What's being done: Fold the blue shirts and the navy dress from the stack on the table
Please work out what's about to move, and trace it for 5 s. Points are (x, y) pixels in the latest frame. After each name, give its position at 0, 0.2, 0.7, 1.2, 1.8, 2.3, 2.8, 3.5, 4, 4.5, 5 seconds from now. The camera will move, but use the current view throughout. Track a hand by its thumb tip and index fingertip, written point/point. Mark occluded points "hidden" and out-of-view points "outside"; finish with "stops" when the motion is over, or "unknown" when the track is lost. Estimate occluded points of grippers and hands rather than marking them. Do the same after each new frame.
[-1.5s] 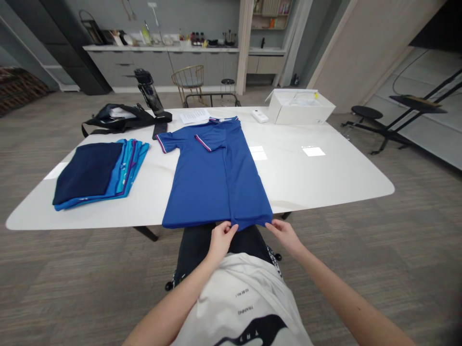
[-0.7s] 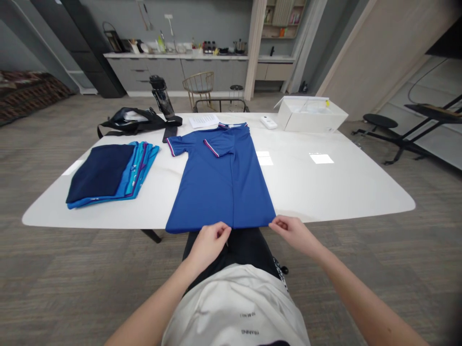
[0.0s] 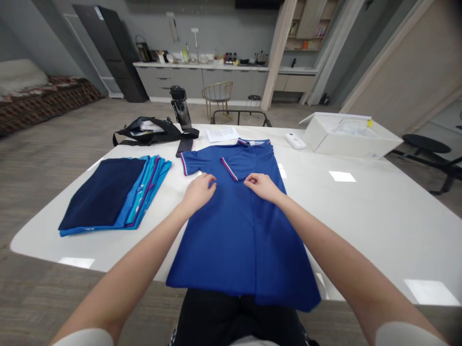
royal blue polo shirt with striped cuffs: (240, 211) (240, 211) (239, 203) (237, 202) (247, 205) (245, 206) (251, 206) (250, 210) (255, 212) (257, 209) (256, 204)
left hand: (214, 183)/(215, 181) (199, 158)/(199, 157) (200, 151)/(197, 150) (192, 154)/(188, 152) (249, 143)/(247, 149) (236, 149)/(236, 147) (235, 134)/(235, 137) (246, 180)/(242, 181) (242, 210)/(238, 216) (248, 233)/(245, 231) (239, 259)/(234, 256)
right hand: (246, 182)/(245, 184) (233, 160)/(232, 161) (211, 147)/(208, 144) (217, 140)/(216, 141) (260, 144)/(258, 153) (261, 164)/(264, 166) (274, 139)/(275, 141) (256, 176)/(253, 176) (250, 194)/(246, 195) (257, 217)/(250, 214) (254, 232)/(250, 231)

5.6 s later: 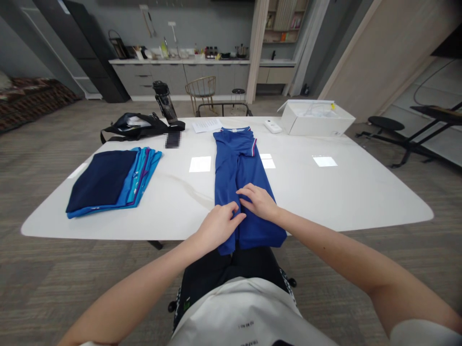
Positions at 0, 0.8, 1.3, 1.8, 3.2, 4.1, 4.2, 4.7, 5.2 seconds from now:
royal blue polo shirt with striped cuffs: (240, 182) (245, 181) (244, 181) (246, 182) (242, 167) (242, 167) (242, 166) (244, 139) (239, 156)
left hand: (244, 214)/(238, 219) (262, 245)/(259, 250) (231, 222)/(236, 223) (215, 234)/(228, 235) (229, 190)/(230, 191) (232, 172)/(230, 174) (232, 169)/(231, 171) (229, 108)/(229, 109) (226, 133)/(221, 127)
right hand: (241, 198)/(235, 194) (255, 203)/(250, 203) (267, 214)/(258, 211) (283, 223)/(274, 225) (268, 188)/(265, 189) (263, 173)/(266, 176) (263, 170)/(266, 173) (265, 109)/(267, 114) (249, 135)/(249, 133)

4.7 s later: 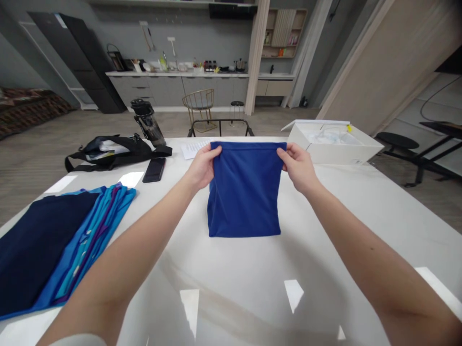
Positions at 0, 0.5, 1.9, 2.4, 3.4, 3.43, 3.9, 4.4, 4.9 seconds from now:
royal blue polo shirt with striped cuffs: (245, 189) (237, 189) (235, 188) (238, 192) (243, 228) (244, 229) (243, 224) (243, 224) (243, 220)
left hand: (223, 147)/(223, 146) (221, 163)/(216, 154) (215, 213)/(212, 210) (224, 209)/(215, 211) (219, 254)/(212, 247) (219, 256)/(212, 252) (220, 182)/(215, 184) (217, 181)/(214, 175) (220, 170)/(219, 161)
right hand: (276, 148)/(277, 152) (250, 164)/(250, 161) (262, 206)/(266, 204) (259, 211)/(270, 211) (270, 252)/(273, 243) (270, 252)/(274, 245) (256, 182)/(261, 183) (257, 180)/(259, 185) (259, 173)/(262, 168)

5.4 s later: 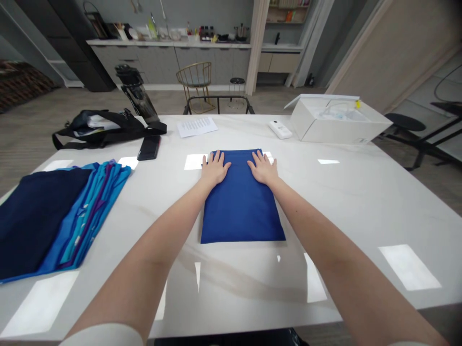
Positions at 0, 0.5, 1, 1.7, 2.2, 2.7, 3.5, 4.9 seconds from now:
royal blue polo shirt with striped cuffs: (240, 196) (240, 196) (240, 196) (240, 196) (240, 196) (240, 196) (241, 199) (383, 193)
left hand: (230, 162)/(225, 153) (232, 171)/(227, 161) (235, 189)/(234, 176) (235, 223)/(232, 203) (241, 251)/(243, 227) (218, 271)/(219, 242) (215, 193)/(211, 183) (385, 218)/(377, 197)
right hand: (248, 161)/(252, 153) (243, 170)/(246, 160) (238, 184)/(239, 172) (249, 215)/(250, 197) (248, 238)/(246, 216) (269, 266)/(262, 240) (267, 183)/(273, 186) (393, 183)/(406, 180)

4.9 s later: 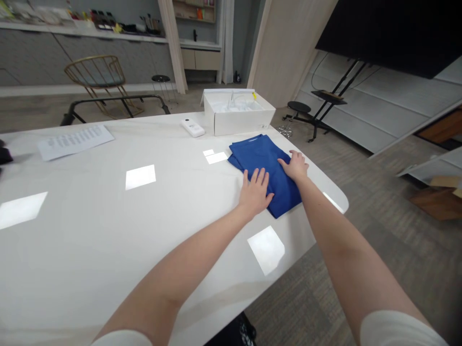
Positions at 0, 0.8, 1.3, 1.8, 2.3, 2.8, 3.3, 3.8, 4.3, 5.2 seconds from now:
navy dress with patterned shoulders: hidden hidden hidden hidden hidden (73, 296) (104, 291) (96, 295) (110, 269) (115, 253)
left hand: (271, 190)/(266, 174) (204, 240)/(211, 236) outside unknown
right hand: (280, 157)/(288, 153) (237, 212)/(235, 208) outside outside outside (208, 243)/(192, 237) (127, 258)/(124, 258) (72, 285)/(86, 279) (167, 216)/(175, 223) (159, 184)/(173, 184)

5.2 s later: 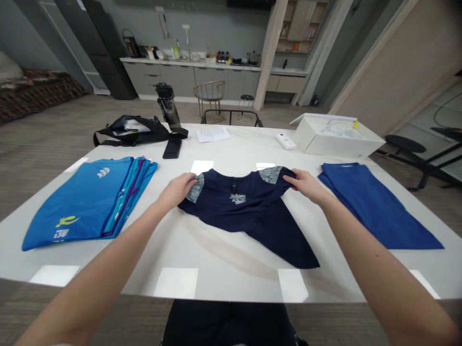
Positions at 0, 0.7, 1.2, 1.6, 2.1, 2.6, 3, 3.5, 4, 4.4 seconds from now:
navy dress with patterned shoulders: (249, 210) (256, 202) (252, 188) (252, 186) (255, 187) (245, 195) (238, 201) (236, 206) (237, 208) (247, 222)
left hand: (196, 180)/(197, 179) (211, 161)/(209, 161) (214, 145)/(211, 147) (240, 162)/(240, 160) (250, 179)/(250, 179) (217, 194)/(221, 193) (230, 248)/(233, 241) (205, 251)/(215, 247) (196, 255)/(207, 246) (184, 282)/(200, 276)
right hand: (281, 177)/(286, 181) (285, 180)/(273, 177) (282, 153)/(282, 157) (260, 165)/(259, 163) (276, 184)/(280, 184) (249, 245)/(243, 236) (256, 227)/(253, 220) (262, 254)/(259, 254) (277, 230)/(276, 227) (313, 277)/(316, 270)

